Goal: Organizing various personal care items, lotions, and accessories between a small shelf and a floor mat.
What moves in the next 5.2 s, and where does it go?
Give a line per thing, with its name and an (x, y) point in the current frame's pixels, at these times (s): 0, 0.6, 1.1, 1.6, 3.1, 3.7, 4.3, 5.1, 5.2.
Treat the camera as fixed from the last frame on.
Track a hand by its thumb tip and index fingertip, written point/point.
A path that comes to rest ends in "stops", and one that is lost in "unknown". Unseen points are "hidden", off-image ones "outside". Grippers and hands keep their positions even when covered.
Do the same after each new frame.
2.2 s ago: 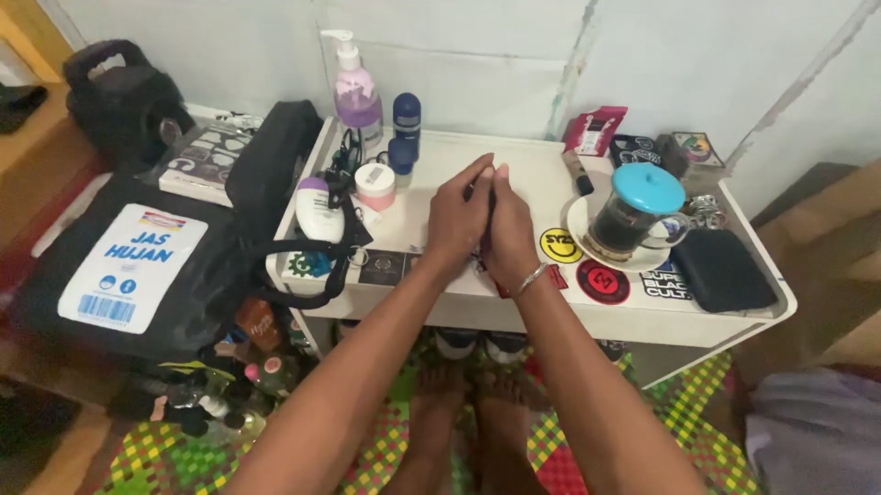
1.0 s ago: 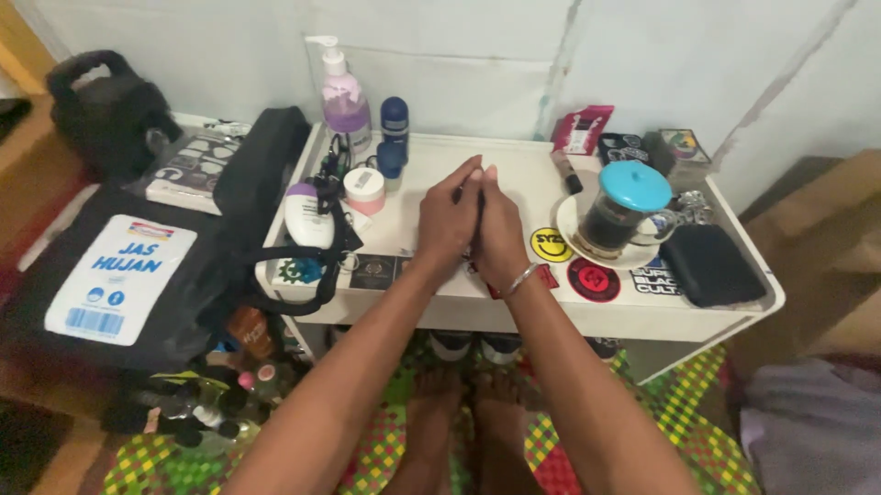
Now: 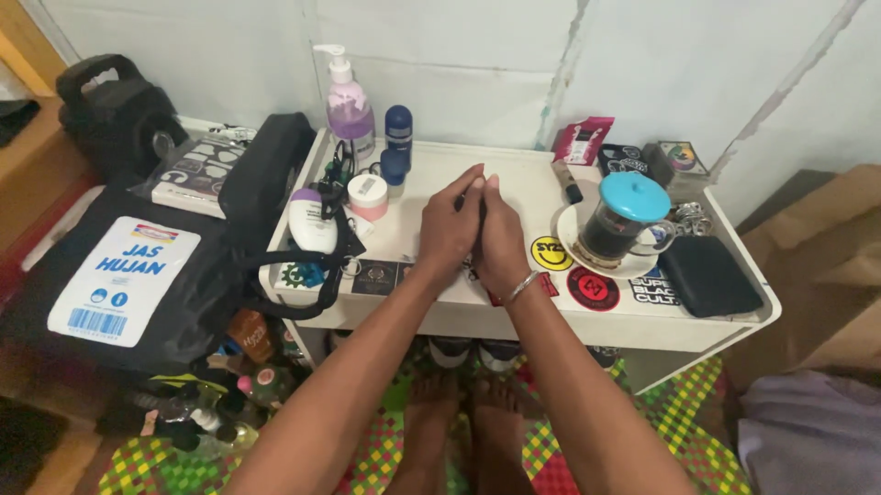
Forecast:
left hand: (479, 181)/(481, 166) (478, 180)/(478, 165) (478, 181)/(479, 165) (479, 182)/(479, 167) (436, 197)/(429, 199) (354, 403)/(355, 306) (307, 380)/(330, 326) (221, 399)/(213, 365) (222, 404)/(213, 365)
right hand: (496, 179)/(462, 190) (495, 178)/(462, 193) (495, 178)/(460, 189) (495, 179)/(462, 194) (459, 185)/(477, 208) (308, 286)/(228, 288) (354, 397)/(376, 389) (255, 408)/(223, 367) (262, 398)/(230, 370)

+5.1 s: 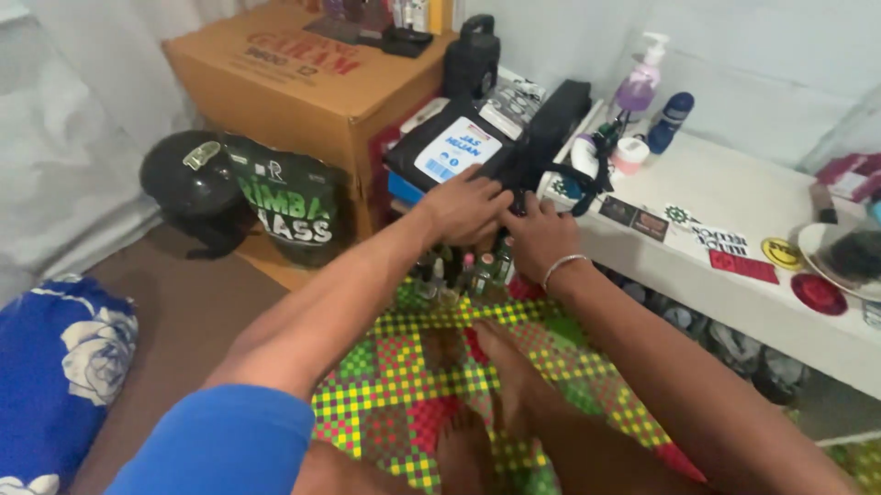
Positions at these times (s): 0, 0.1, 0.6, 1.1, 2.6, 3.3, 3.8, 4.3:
left hand: (497, 226)/(501, 205) (493, 231)/(497, 206) (496, 234)/(499, 211) (357, 218)/(354, 190) outside outside outside outside
right hand: (509, 243)/(503, 209) (510, 242)/(500, 216) (512, 237)/(500, 212) (389, 217)/(357, 189) outside outside outside outside

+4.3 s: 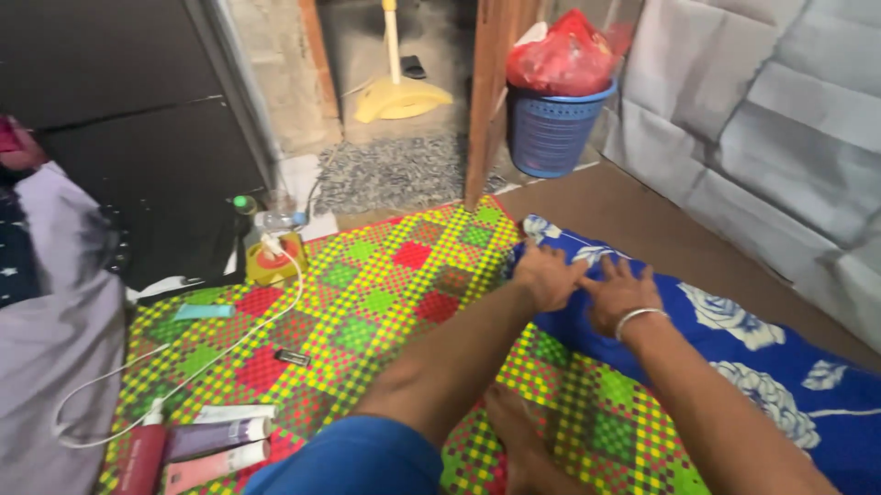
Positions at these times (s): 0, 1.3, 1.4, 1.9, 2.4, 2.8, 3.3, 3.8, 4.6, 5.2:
red spray bottle: (142, 458) (142, 458) (142, 458) (142, 458) (142, 458) (142, 458) (142, 458) (142, 458) (117, 484) (95, 493)
wide pink tube with white cap: (213, 467) (213, 467) (213, 467) (213, 467) (213, 467) (213, 467) (213, 467) (213, 467) (213, 467) (170, 478)
purple tube: (216, 437) (216, 437) (216, 437) (216, 437) (216, 437) (216, 437) (216, 437) (216, 437) (216, 437) (194, 437)
white tube: (234, 414) (234, 414) (234, 414) (234, 414) (234, 414) (234, 414) (234, 414) (234, 414) (217, 415) (209, 414)
left hand: (569, 291)/(578, 263) (223, 288)/(220, 262) (251, 284)/(250, 258) (223, 287)/(218, 262) outside outside outside outside outside outside
right hand: (594, 309)/(579, 277) (258, 305)/(215, 279) (279, 303)/(240, 273) (266, 309)/(220, 271) (54, 450)/outside outside (202, 488)/(185, 475) (207, 468)/(174, 462) (204, 426)/(204, 420) (190, 487)/(162, 448)

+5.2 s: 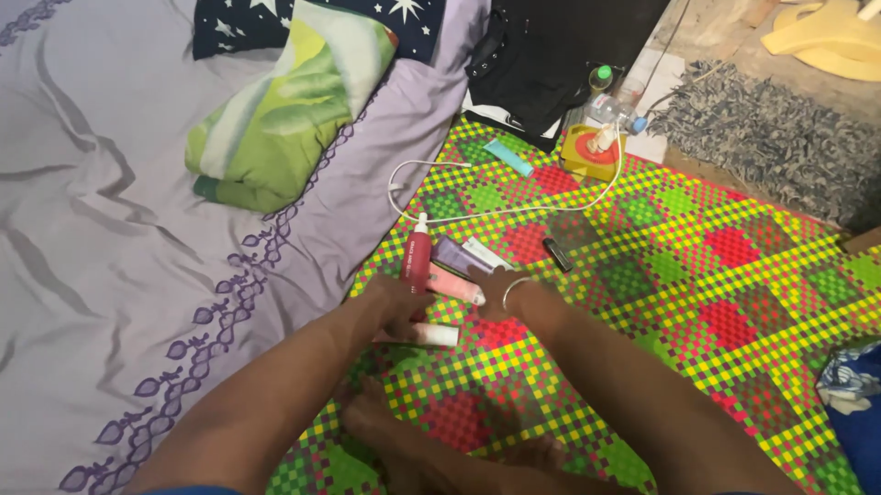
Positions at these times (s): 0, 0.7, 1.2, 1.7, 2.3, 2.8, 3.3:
wide pink tube with white cap: (453, 286) (456, 296) (376, 381) hidden hidden hidden hidden
left hand: (416, 344)/(429, 308) (445, 344)/(453, 331) (222, 347)/(227, 340) outside unknown
right hand: (480, 314)/(474, 267) (492, 316)/(475, 278) (242, 284)/(245, 284) outside unknown

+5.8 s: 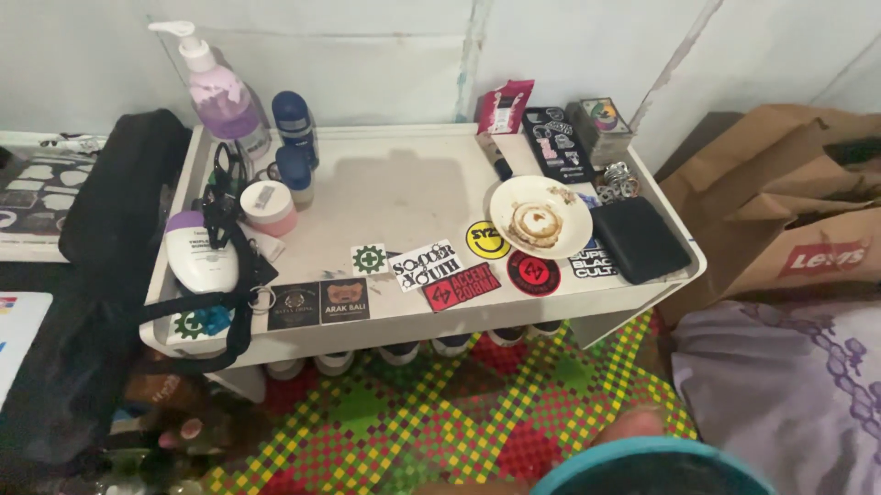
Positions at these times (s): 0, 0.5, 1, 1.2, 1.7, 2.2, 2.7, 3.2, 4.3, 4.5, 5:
blue plastic mug lid: hidden hidden (549, 402) (531, 301) (491, 238) (474, 157) (558, 153) (564, 179) stops
glass mug of coffee: hidden hidden (617, 340) (560, 241) (540, 184) (546, 201) (546, 217) (557, 236) (542, 215) stops

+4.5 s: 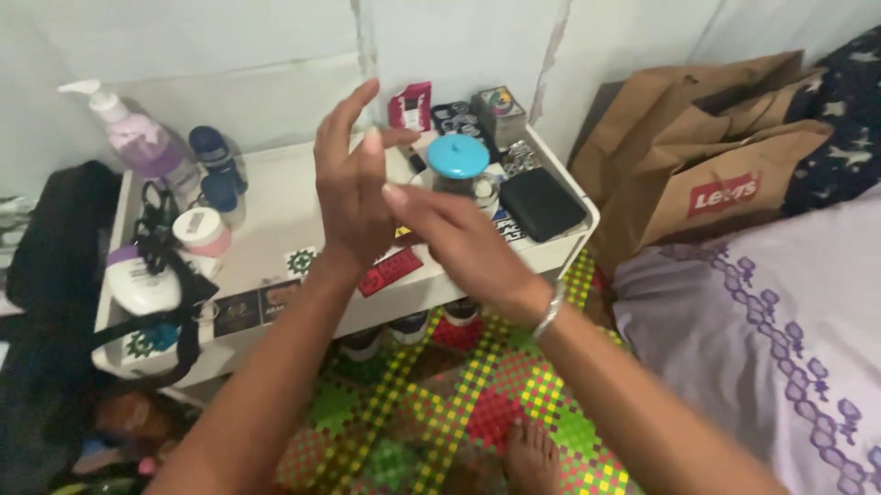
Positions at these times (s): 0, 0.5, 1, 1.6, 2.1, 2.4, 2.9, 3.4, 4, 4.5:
white drawer: (372, 311) (372, 311) (376, 325) (405, 379) (391, 371) stops
dark beaded bracelet: hidden hidden hidden (406, 334) (406, 334) (406, 334) (406, 334) (408, 319) (394, 326) (389, 309)
left hand: (366, 146)/(395, 123) (379, 362)/(372, 346) (289, 337)/(286, 332) (296, 404)/(301, 390) (360, 430)/(357, 414) (341, 250)/(326, 230) (337, 241)/(329, 212) (340, 242)/(331, 217) stops
right hand: (404, 193)/(371, 193) (473, 302)/(472, 328) (526, 266)/(491, 271) (553, 318)/(527, 307) (537, 302)/(569, 279) (425, 320)/(422, 296) (411, 332)/(404, 315) (433, 306)/(435, 296) (399, 338)/(404, 336) (383, 369)/(364, 347)

